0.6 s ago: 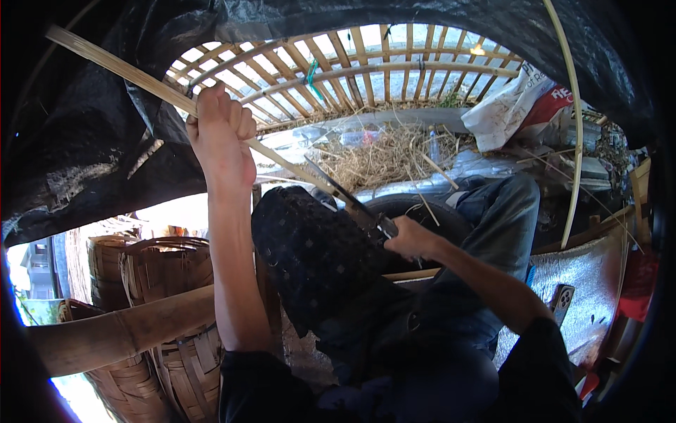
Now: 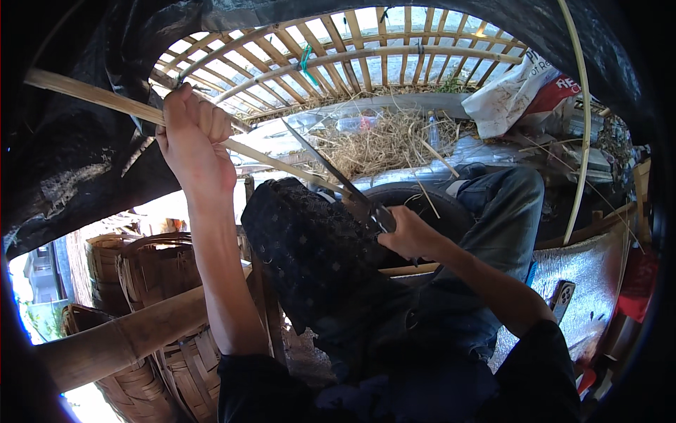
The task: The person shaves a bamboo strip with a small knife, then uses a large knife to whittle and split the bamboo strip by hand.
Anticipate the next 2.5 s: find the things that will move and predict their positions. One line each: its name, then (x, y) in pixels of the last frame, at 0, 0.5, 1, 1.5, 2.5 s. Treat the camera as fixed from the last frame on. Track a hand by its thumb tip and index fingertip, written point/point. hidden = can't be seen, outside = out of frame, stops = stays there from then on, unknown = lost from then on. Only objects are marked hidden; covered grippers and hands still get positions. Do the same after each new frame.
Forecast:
long flat bamboo strip: (192, 127) (192, 127) (193, 130) (196, 134) (175, 116)
large long-bladed knife: (346, 184) (352, 197) (362, 204) (373, 218) (381, 168)
left hand: (189, 87)/(183, 132) (185, 83)/(181, 131) (186, 84)/(183, 133) (181, 83)/(175, 133) (176, 117)/(206, 118)
right hand: (383, 243)/(388, 240) (391, 243)/(390, 234) (397, 244)/(399, 237) (406, 244)/(409, 239) (409, 252)/(413, 247)

